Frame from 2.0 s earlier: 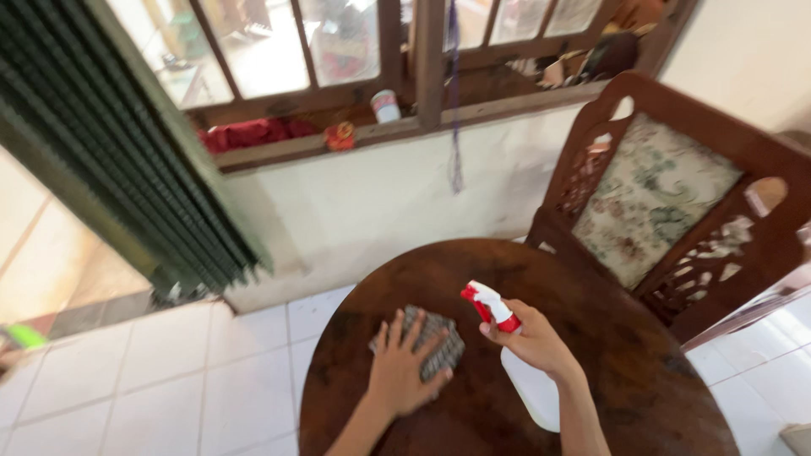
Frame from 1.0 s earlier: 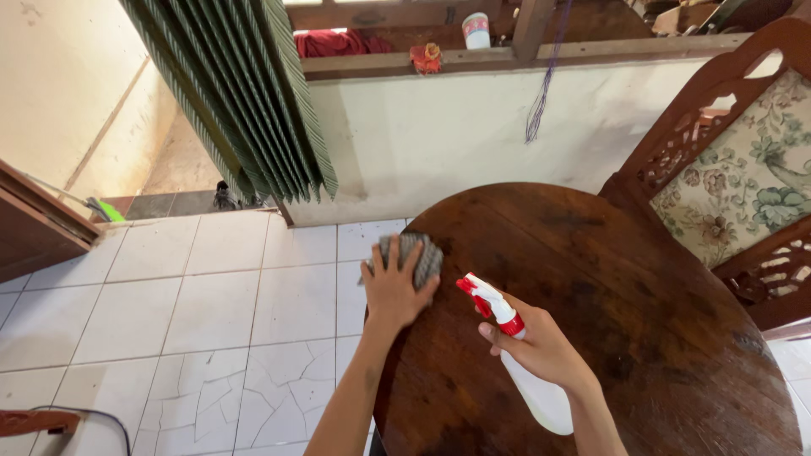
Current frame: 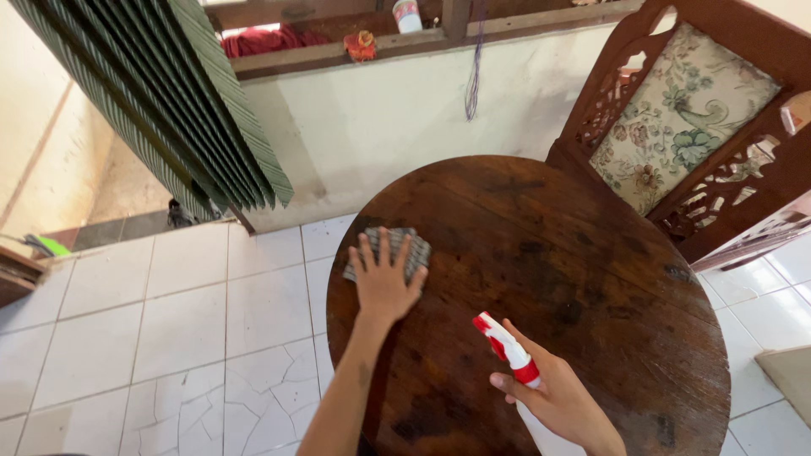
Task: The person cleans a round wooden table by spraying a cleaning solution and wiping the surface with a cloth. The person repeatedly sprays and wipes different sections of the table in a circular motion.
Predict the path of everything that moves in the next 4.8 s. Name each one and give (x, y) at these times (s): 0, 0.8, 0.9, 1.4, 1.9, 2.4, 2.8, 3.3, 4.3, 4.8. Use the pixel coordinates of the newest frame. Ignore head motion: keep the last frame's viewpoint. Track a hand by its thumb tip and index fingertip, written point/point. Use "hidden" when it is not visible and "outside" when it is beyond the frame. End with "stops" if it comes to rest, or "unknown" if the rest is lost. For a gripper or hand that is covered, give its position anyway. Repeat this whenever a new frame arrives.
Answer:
grey checkered cloth: (389, 256) (385, 239) (415, 257) (447, 335) (402, 241) (443, 309) (430, 311) (345, 260) (359, 357) (338, 291)
white spray bottle with red trigger: (539, 403) (539, 417) (539, 420) (561, 419) (543, 428) (555, 427) (535, 414) (461, 411) (461, 400) (476, 405)
left hand: (424, 267)/(408, 230) (418, 249)/(403, 220) (445, 271)/(434, 238) (471, 360)/(477, 320) (428, 252)/(422, 221) (456, 334)/(463, 299) (458, 344)/(457, 305) (366, 267)/(358, 239) (389, 368)/(370, 327) (366, 296)/(344, 266)
right hand: (489, 372)/(508, 324) (490, 386)/(506, 326) (488, 390)/(500, 334) (516, 379)/(526, 335) (497, 399)/(509, 341) (510, 394)/(513, 338) (490, 388)/(487, 355) (408, 395)/(419, 360) (422, 388)/(427, 348) (431, 378)/(441, 353)

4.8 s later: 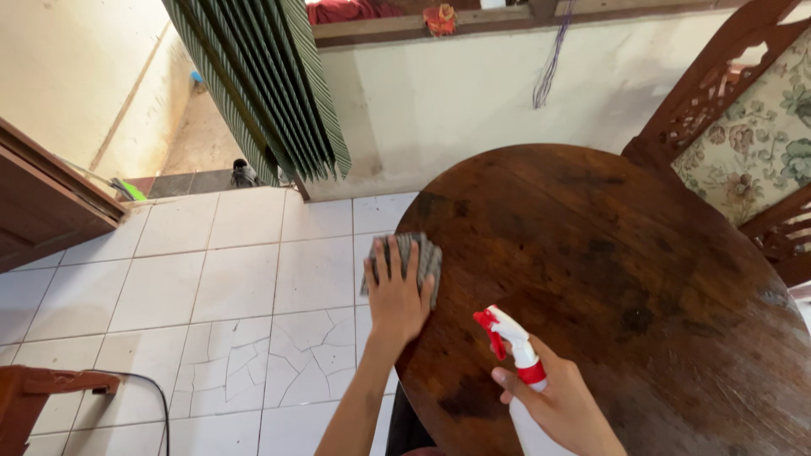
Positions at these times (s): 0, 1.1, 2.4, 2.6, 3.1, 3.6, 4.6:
grey checkered cloth: (403, 266) (445, 354) (469, 259) (473, 273) (494, 318) (489, 345) (478, 317)
white spray bottle with red trigger: (536, 403) (565, 411) (575, 399) (571, 397) (564, 392) (574, 388) (583, 408)
left hand: (429, 276)/(412, 242) (477, 375)/(463, 326) (491, 277)/(490, 236) (500, 292)/(495, 253) (515, 354)/(518, 309) (520, 374)/(516, 328) (505, 339)/(499, 295)
right hand: (494, 366)/(503, 344) (524, 359)/(544, 339) (545, 366)/(557, 356) (542, 368)/(554, 355) (537, 367)/(546, 352) (545, 357)/(558, 350) (554, 366)/(569, 360)

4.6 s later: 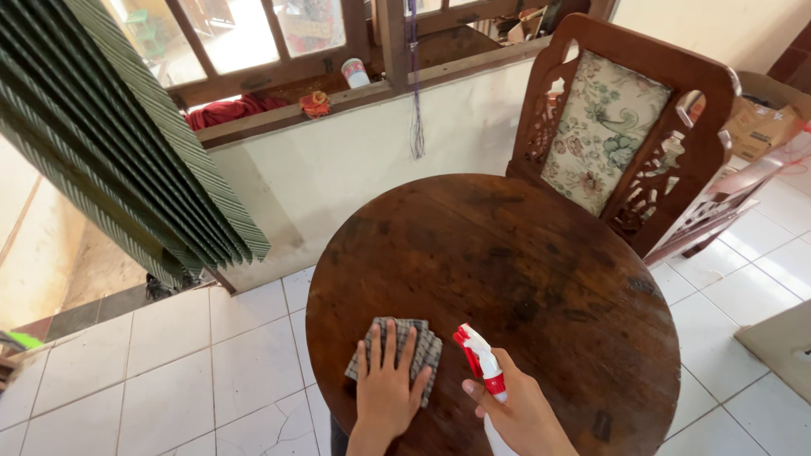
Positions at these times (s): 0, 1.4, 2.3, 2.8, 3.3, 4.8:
grey checkered cloth: (397, 356) (384, 288) (427, 274) (446, 261) (446, 257) (444, 278)
white spray bottle with red trigger: (499, 407) (531, 377) (558, 345) (559, 311) (569, 319) (581, 340)
left hand: (426, 368)/(409, 329) (410, 296)/(395, 268) (456, 285)/(446, 256) (471, 273)/(463, 243) (472, 268)/(463, 240) (471, 290)/(466, 259)
right hand: (464, 377)/(479, 367) (496, 339)/(513, 323) (527, 302)/(540, 293) (524, 266)/(540, 255) (536, 276)/(553, 264) (534, 306)/(549, 286)

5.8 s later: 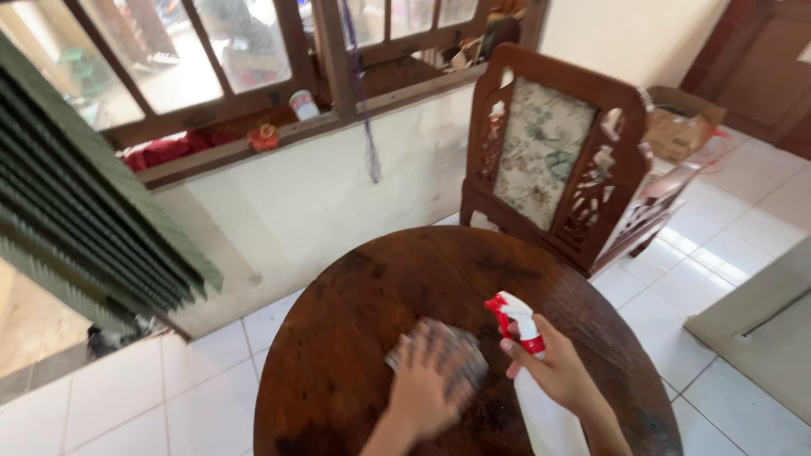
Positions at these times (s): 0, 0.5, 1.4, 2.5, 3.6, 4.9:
grey checkered cloth: (438, 356) (368, 304) (357, 400) (392, 372) (374, 301) (505, 389)
white spray bottle with red trigger: (540, 384) (544, 392) (436, 381) (497, 411) (518, 414) (465, 427)
left hand: (467, 384)/(465, 342) (399, 312)/(385, 284) (390, 421)/(377, 379) (411, 401)/(415, 358) (401, 306)/(387, 277) (480, 382)/(483, 361)
right hand: (504, 340)/(510, 331) (503, 355)/(505, 352) (388, 343)/(396, 351) (456, 377)/(467, 376) (482, 368)/(496, 372) (477, 404)/(470, 385)

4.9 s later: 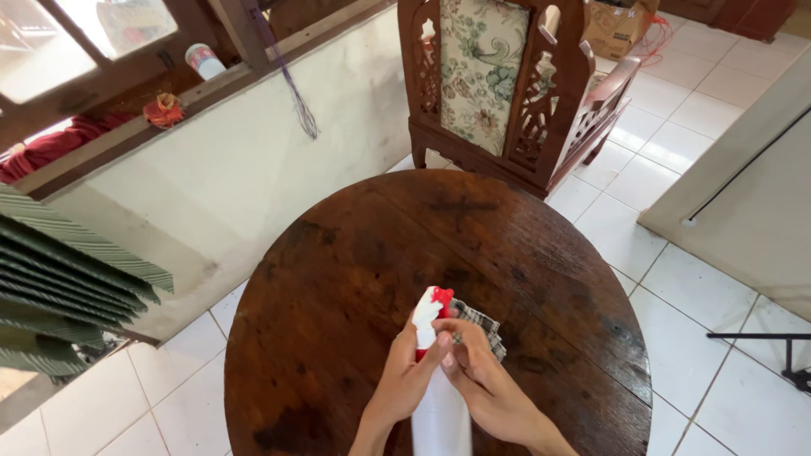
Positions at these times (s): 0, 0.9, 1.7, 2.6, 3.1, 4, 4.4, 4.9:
grey checkered cloth: (471, 334) (495, 339) (476, 295) (494, 326) (526, 296) (476, 400) (571, 344) (600, 351)
white spray bottle with red trigger: (437, 380) (406, 290) (399, 296) (410, 301) (418, 303) (425, 316) stops
left hand: (445, 334)/(446, 310) (453, 250)/(455, 226) (446, 256)/(448, 254) (457, 266)/(464, 264) (466, 274)/(466, 278) (476, 294)/(468, 297) (470, 294)/(477, 287) (475, 295)/(500, 275)
right hand: (445, 356)/(437, 337) (478, 381)/(474, 336) (470, 343)/(460, 302) (482, 355)/(476, 309) (497, 332)/(503, 294) (471, 417)/(479, 401) (563, 368)/(562, 334) (561, 375)/(592, 334)

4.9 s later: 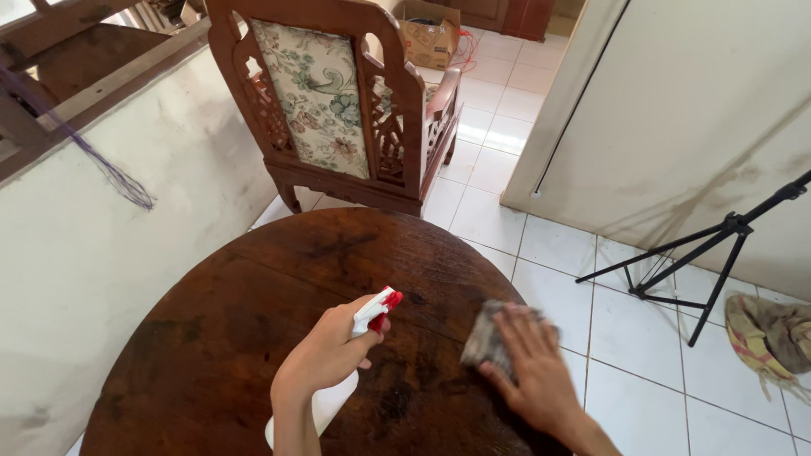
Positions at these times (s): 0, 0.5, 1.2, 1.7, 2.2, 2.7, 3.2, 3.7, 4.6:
grey checkered cloth: (507, 337) (429, 262) (480, 265) (467, 336) (439, 303) (507, 314) (448, 331) (524, 320) (467, 266)
white spray bottle with red trigger: (329, 377) (330, 384) (347, 370) (346, 363) (341, 370) (349, 369) stops
left hand: (379, 336)/(397, 305) (383, 341)/(400, 310) (396, 324)/(406, 299) (393, 319)/(405, 288) (398, 321)/(406, 309) (406, 326)/(407, 320) (405, 324)/(415, 309) (417, 325)/(430, 301) (412, 332)/(423, 309)
right hand: (484, 373)/(496, 324) (400, 277)/(420, 237) (456, 274)/(473, 240) (447, 366)/(451, 318) (412, 336)/(413, 292) (490, 336)/(501, 293) (427, 367)/(427, 317) (524, 328)/(536, 303) (444, 285)/(459, 246)

